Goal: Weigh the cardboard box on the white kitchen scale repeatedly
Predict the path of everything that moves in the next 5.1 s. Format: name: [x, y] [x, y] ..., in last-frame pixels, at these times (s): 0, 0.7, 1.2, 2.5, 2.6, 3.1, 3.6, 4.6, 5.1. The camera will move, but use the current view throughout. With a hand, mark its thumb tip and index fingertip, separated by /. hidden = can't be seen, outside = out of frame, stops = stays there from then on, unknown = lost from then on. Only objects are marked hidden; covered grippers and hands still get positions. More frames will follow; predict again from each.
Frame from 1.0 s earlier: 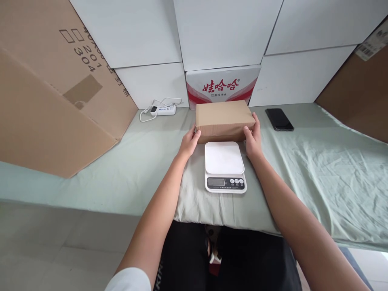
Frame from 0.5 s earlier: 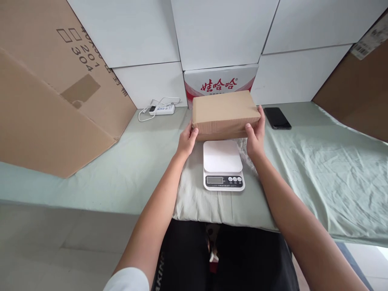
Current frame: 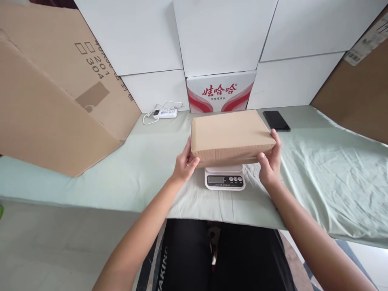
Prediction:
small brown cardboard box: [231, 138] [231, 141] [231, 141] [226, 118] [226, 118] [225, 122] [225, 122] [224, 118] [230, 133]
left hand: [198, 157]/[194, 136] [197, 156]/[196, 138] [196, 159]/[191, 134] [207, 130]/[200, 119] [207, 131]/[200, 120] [206, 131]/[199, 122] [205, 130]/[199, 122] [202, 128]/[198, 117] [197, 155]/[196, 136]
right hand: [256, 156]/[269, 131] [257, 157]/[265, 137] [264, 157]/[275, 135] [250, 125]/[254, 108] [248, 127]/[253, 111] [242, 129]/[252, 112] [241, 129]/[249, 114] [241, 130]/[255, 108] [255, 158]/[271, 128]

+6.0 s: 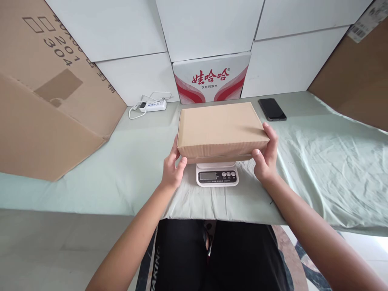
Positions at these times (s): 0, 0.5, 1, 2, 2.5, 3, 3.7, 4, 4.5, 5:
small brown cardboard box: [221, 133] [223, 133] [226, 98] [217, 112] [218, 113] [218, 113] [218, 113] [218, 109] [228, 118] [223, 132]
left hand: [184, 157]/[183, 138] [175, 158]/[172, 133] [175, 129]/[182, 110] [185, 118]/[191, 113] [166, 113]/[169, 106] [178, 116]/[183, 112] [184, 117]/[193, 115] [184, 118]/[191, 111] [178, 148]/[188, 129] [175, 162]/[186, 147]
right hand: [252, 154]/[262, 125] [258, 152]/[265, 123] [268, 121]/[273, 86] [234, 121]/[247, 101] [248, 116]/[258, 102] [244, 117]/[247, 106] [238, 120]/[245, 102] [240, 121]/[250, 97] [258, 150]/[278, 110] [252, 162]/[268, 128]

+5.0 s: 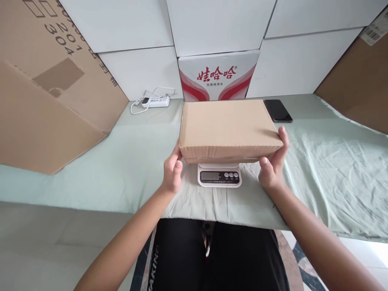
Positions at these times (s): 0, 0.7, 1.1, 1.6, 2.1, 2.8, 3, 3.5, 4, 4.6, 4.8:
small brown cardboard box: [229, 132] [229, 135] [229, 134] [236, 122] [221, 107] [220, 110] stops
left hand: [177, 160]/[189, 145] [176, 156]/[182, 137] [178, 156]/[188, 141] [171, 152]/[188, 141] [184, 110]/[195, 114] [187, 114]/[196, 115] [188, 114]/[196, 116] [188, 114]/[195, 114] [185, 114]/[190, 111] [186, 114]/[194, 113] [187, 114]/[196, 114]
right hand: [257, 163]/[275, 130] [264, 161]/[281, 129] [263, 161]/[274, 129] [276, 161]/[294, 116] [246, 113]/[249, 95] [243, 115]/[249, 98] [242, 116]/[249, 99] [242, 116]/[249, 98] [245, 115]/[251, 100] unknown

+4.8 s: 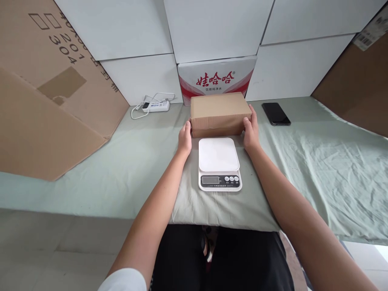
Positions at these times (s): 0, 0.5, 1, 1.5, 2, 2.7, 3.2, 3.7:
small brown cardboard box: [220, 115] [220, 114] [216, 112] [222, 137] [222, 138] [221, 137] [220, 112] [218, 117]
left hand: [188, 119]/[196, 118] [188, 119]/[196, 119] [179, 127]/[188, 121] [180, 160]/[191, 150] [180, 159]/[190, 148] [177, 156]/[189, 144] [187, 118]/[194, 117] [187, 120]/[193, 121]
right hand: [243, 118]/[245, 106] [242, 117]/[242, 106] [247, 120]/[252, 100] [252, 155]/[263, 128] [253, 155]/[262, 128] [258, 152]/[261, 125] [244, 120]/[252, 100] [241, 120]/[247, 105]

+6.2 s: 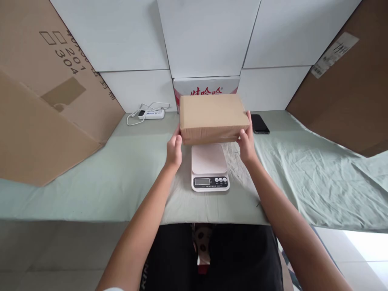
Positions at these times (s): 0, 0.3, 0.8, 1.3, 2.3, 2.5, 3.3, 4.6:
small brown cardboard box: [213, 119] [212, 139] [211, 143] [212, 143] [209, 115] [209, 121] [209, 124] [210, 124]
left hand: [178, 133]/[185, 125] [172, 158]/[183, 147] [174, 160]/[183, 150] [170, 160]/[174, 144] [172, 122]/[182, 122] unknown

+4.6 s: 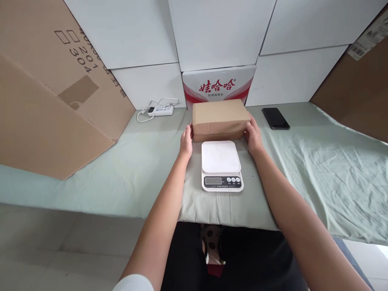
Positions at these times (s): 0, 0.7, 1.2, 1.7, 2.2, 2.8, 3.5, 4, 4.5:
small brown cardboard box: [221, 120] [221, 120] [221, 120] [220, 119] [222, 114] [229, 139] [227, 138] [227, 138] [223, 111]
left hand: [186, 122]/[196, 121] [181, 124]/[189, 120] [185, 121]/[195, 121] [188, 123]/[195, 121] [186, 125]/[192, 119] [186, 158]/[194, 146] [178, 155]/[184, 141] [180, 155]/[193, 146] [186, 117]/[196, 117]
right hand: [246, 123]/[242, 113] [249, 122]/[249, 111] [247, 122]/[246, 112] [243, 125]/[242, 112] [246, 127]/[255, 102] [254, 158]/[267, 129] [266, 155]/[278, 126] [264, 154]/[261, 129] [246, 124]/[262, 99]

